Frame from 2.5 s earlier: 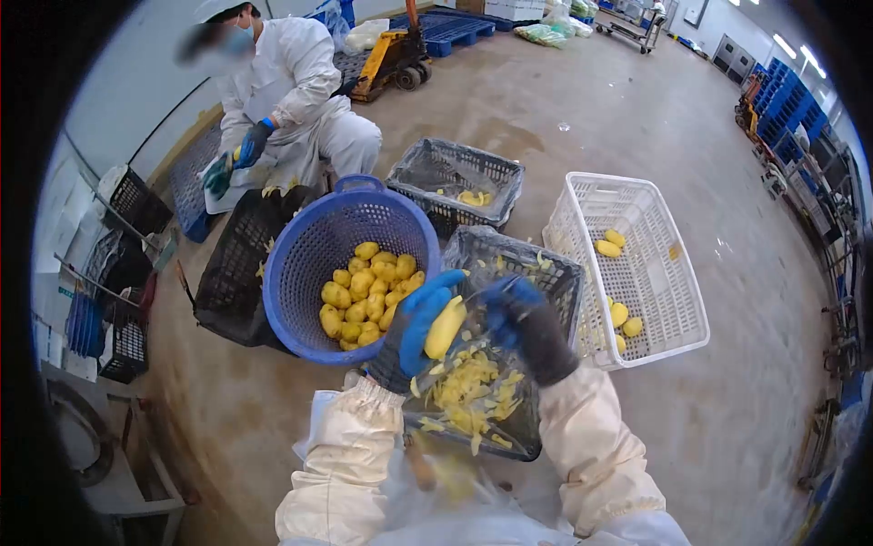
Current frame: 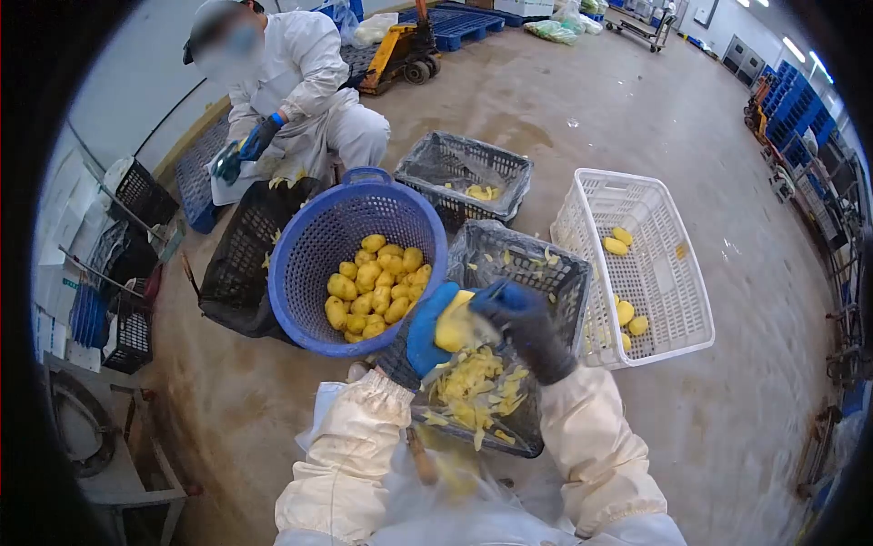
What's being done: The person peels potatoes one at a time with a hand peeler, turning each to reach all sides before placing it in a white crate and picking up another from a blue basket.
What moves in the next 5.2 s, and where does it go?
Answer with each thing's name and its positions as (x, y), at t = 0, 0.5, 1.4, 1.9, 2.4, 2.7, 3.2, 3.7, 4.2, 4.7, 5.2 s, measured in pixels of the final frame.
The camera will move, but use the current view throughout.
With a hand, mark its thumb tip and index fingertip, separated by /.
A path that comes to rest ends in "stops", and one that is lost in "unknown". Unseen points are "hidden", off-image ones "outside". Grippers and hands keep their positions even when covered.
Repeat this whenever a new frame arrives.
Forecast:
metal hand peeler: (477, 314) (524, 289) (468, 310) (537, 281) (508, 292) (502, 292) (507, 285) (511, 283) (472, 305) (556, 283) (521, 286)
yellow potato: (456, 321) (459, 320) (454, 315) (453, 312) (441, 299) (432, 295) (425, 296) (443, 301) (441, 299) (620, 291) hidden
left hand: (466, 318)/(461, 287) (450, 295)/(474, 301) (468, 332)/(461, 281) (440, 283)/(473, 293) (428, 282)/(441, 277) (416, 275)/(430, 273) (421, 281)/(429, 282) (436, 287)/(439, 282) (454, 299)/(452, 288) (559, 285)/(569, 273) (378, 299)/(374, 294)
right hand: (488, 298)/(482, 302) (525, 267)/(519, 271) (498, 287)/(490, 295) (545, 257)/(537, 262) (499, 277)/(493, 283) (505, 276)/(503, 276) (491, 285)/(487, 281) (501, 275)/(499, 274) (483, 302)/(481, 296) (571, 268)/(565, 261) (544, 266)/(530, 268)

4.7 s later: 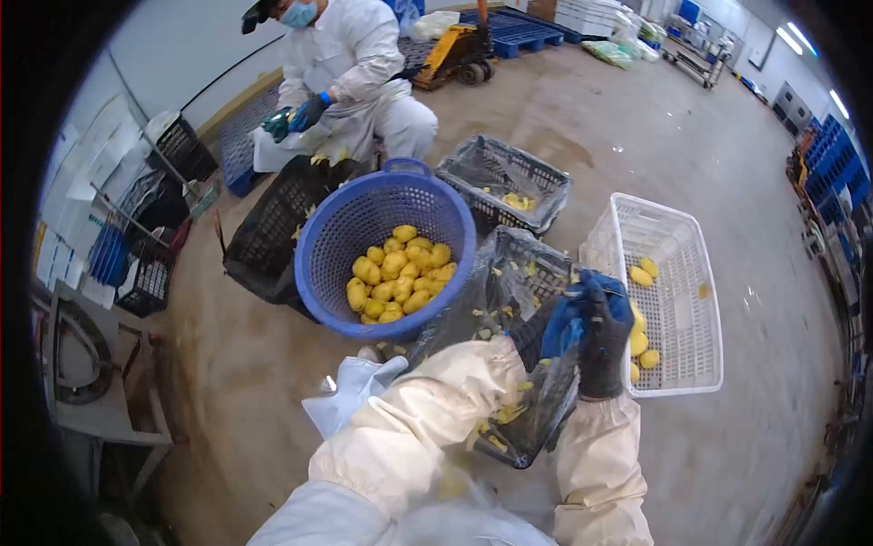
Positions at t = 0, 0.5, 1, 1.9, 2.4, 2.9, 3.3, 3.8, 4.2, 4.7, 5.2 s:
metal hand peeler: (574, 298) (540, 296) (515, 297) (484, 315) (489, 323) (553, 300) (547, 302) (555, 293) (551, 299) (474, 327) (563, 297)
long yellow potato: hidden hidden (390, 321) (473, 311) (472, 329) (476, 334) (478, 320) (483, 336) (481, 318) (475, 311) (480, 328)
left hand: (577, 302)/(589, 292) (400, 287)/(397, 283) (408, 315)/(412, 304) (474, 326)/(479, 290) (468, 307)/(488, 302) (476, 305)/(502, 317) (469, 297)/(489, 305) (476, 306)/(505, 312) (464, 287)/(496, 299) (464, 290)/(491, 295) (467, 293)/(494, 306)
right hand: (591, 285)/(586, 279) (566, 280)/(551, 280) (538, 281)/(521, 282) (479, 322)/(482, 320) (509, 298)/(504, 302) (552, 285)/(547, 284) (540, 287)/(537, 287) (556, 282)/(550, 284) (546, 287)/(539, 289) (498, 314)/(497, 316) (557, 282)/(552, 284)

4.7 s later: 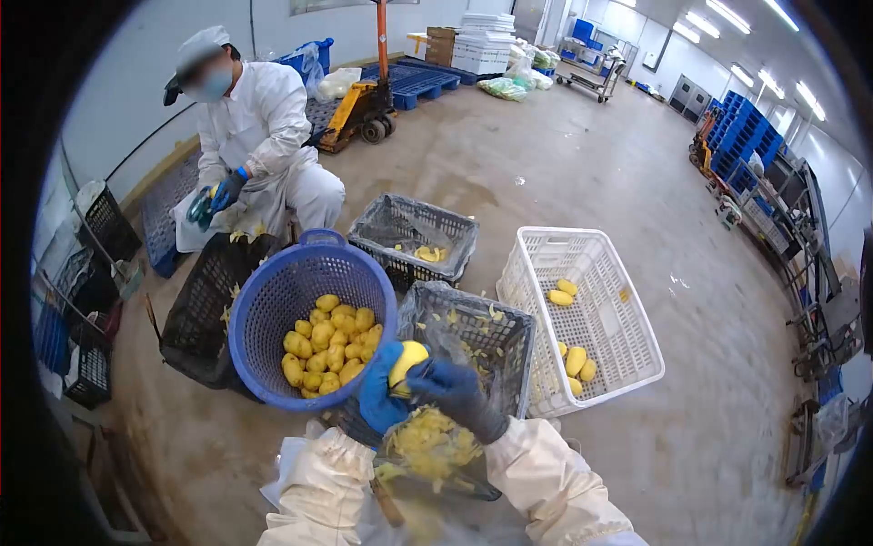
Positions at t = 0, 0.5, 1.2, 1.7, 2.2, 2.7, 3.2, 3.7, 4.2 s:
metal hand peeler: (411, 382) (485, 338) (479, 340) (431, 372) (409, 379) (479, 335) (423, 359) (446, 363) (468, 357)
long yellow potato: (408, 367) (416, 382) (420, 388) (402, 365) (405, 373) (411, 378) (409, 370) (410, 370) (421, 375)
left hand: (394, 351)/(420, 350) (397, 353)/(424, 360) (406, 358)/(431, 357) (391, 346)/(423, 346) (392, 352)/(422, 353) (393, 351)/(427, 355) (414, 366)/(419, 347) (421, 380)/(418, 349) (412, 356)/(416, 336)
right hand: (429, 366)/(429, 368) (477, 326)/(473, 329) (467, 330)/(460, 333) (443, 360)/(440, 359) (433, 363)/(431, 369) (472, 329)/(469, 331) (451, 338)/(448, 344) (455, 340)/(449, 346) (483, 330)/(469, 333)

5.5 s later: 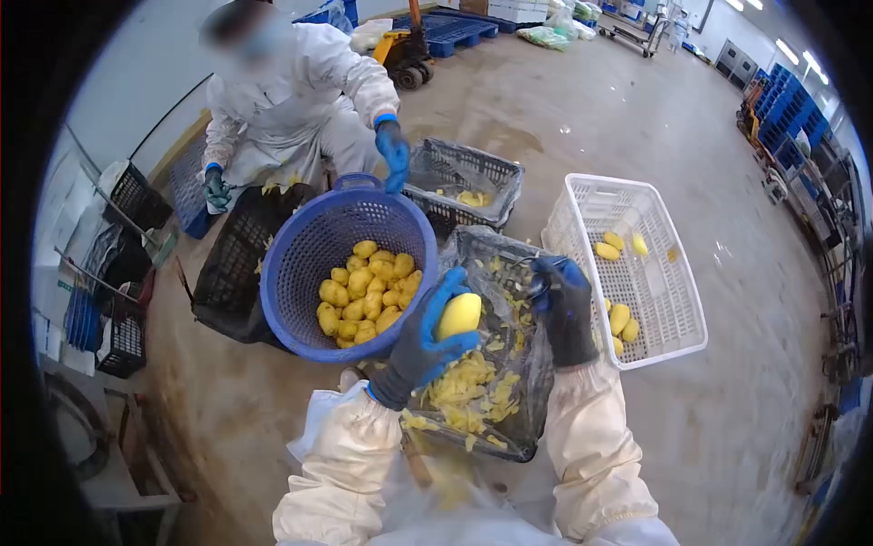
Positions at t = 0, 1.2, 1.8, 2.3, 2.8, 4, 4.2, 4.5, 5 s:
metal hand peeler: (537, 287) (506, 296) (441, 300) (501, 285) (448, 307) (560, 298) (557, 290) (570, 288) (503, 299)
long yellow potato: (457, 318) (441, 302) (437, 298) (426, 303) (445, 310) (477, 322) (550, 322) (636, 320) (632, 323)
left hand: (474, 336)/(458, 278) (422, 292)/(431, 284) (408, 281)/(430, 281) (396, 283)/(415, 283) (436, 302)/(435, 274) (480, 297)/(499, 289) (539, 313)/(550, 310) (552, 298)/(559, 298) (360, 312)/(356, 310)
right hand: (534, 265)/(526, 271) (503, 279)/(498, 279) (457, 302)/(455, 297) (501, 269)/(500, 268) (469, 298)/(462, 302) (574, 274)/(566, 277) (568, 277)/(560, 279) (588, 271)/(574, 271) (513, 274)/(506, 280)

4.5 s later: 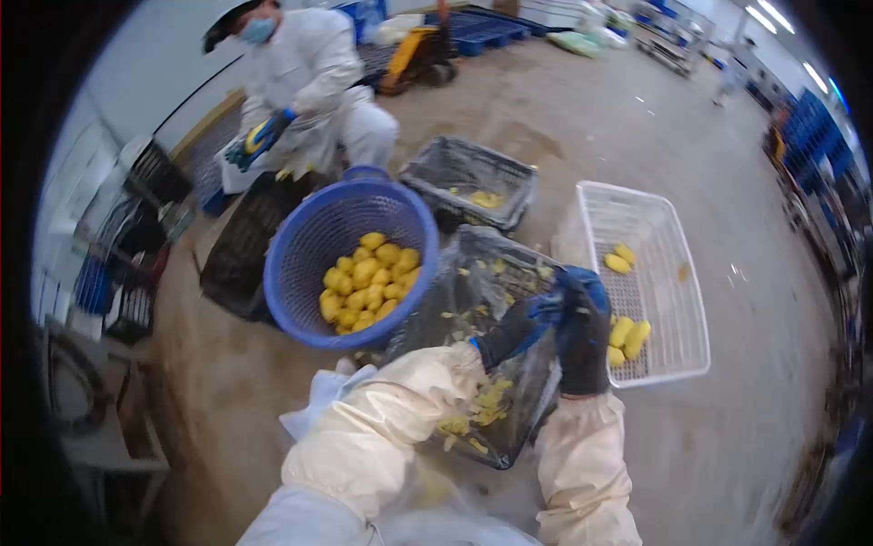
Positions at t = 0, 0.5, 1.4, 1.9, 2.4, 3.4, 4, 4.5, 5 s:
metal hand peeler: (555, 296) (487, 301) (473, 292) (441, 314) (496, 295) (497, 298) (423, 336) (457, 316) (496, 300)
large round yellow potato: hidden hidden (372, 293) (424, 305) (422, 336) (419, 331) (412, 327) (425, 326) (427, 318)
left hand: (546, 306)/(553, 307) (359, 301)/(356, 299) (373, 293)/(379, 285) (394, 290)/(428, 278) (404, 303)/(425, 298) (409, 308)/(434, 304) (415, 322)/(434, 300) (438, 326)/(444, 306) (393, 282)/(445, 293)
right hand: (576, 281)/(562, 279) (500, 276)/(493, 282) (480, 272)/(474, 280) (453, 306)/(450, 303) (476, 295)/(478, 295) (475, 297)/(479, 294) (455, 310)/(456, 303) (481, 287)/(481, 297) (505, 279)/(499, 284)

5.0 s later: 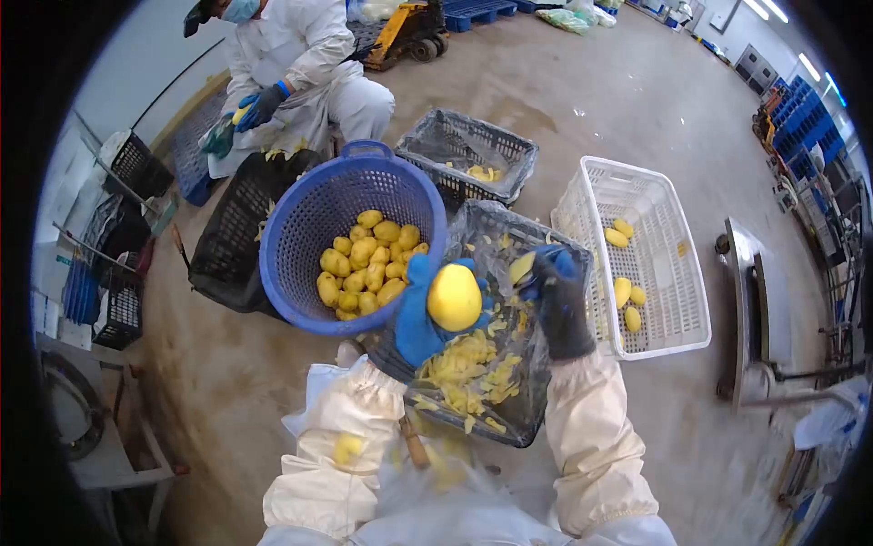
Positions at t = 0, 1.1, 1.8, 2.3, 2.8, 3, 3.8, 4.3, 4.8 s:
metal hand peeler: (527, 276) (536, 273) (538, 274) (531, 270) (459, 299) (527, 269) (520, 269) (521, 267) (474, 292)
large round yellow potato: (454, 298) (470, 304) (476, 306) (463, 302) (451, 280) (450, 284) (456, 296) stops
left hand: (417, 260)/(471, 271) (457, 285)/(482, 269) (476, 306)/(481, 264) (439, 271)/(474, 272) (425, 258)/(460, 259) (431, 265)/(455, 264) (431, 264)/(467, 270) (428, 262)/(471, 268) (446, 270)/(477, 279)
right hand: (536, 254)/(528, 259) (533, 253)/(526, 259) (543, 259)/(526, 263) (521, 264)/(516, 268) (489, 285)/(488, 283) (517, 264)/(513, 265) (507, 271)/(501, 269) (507, 272)/(504, 269) (494, 282)/(487, 289)

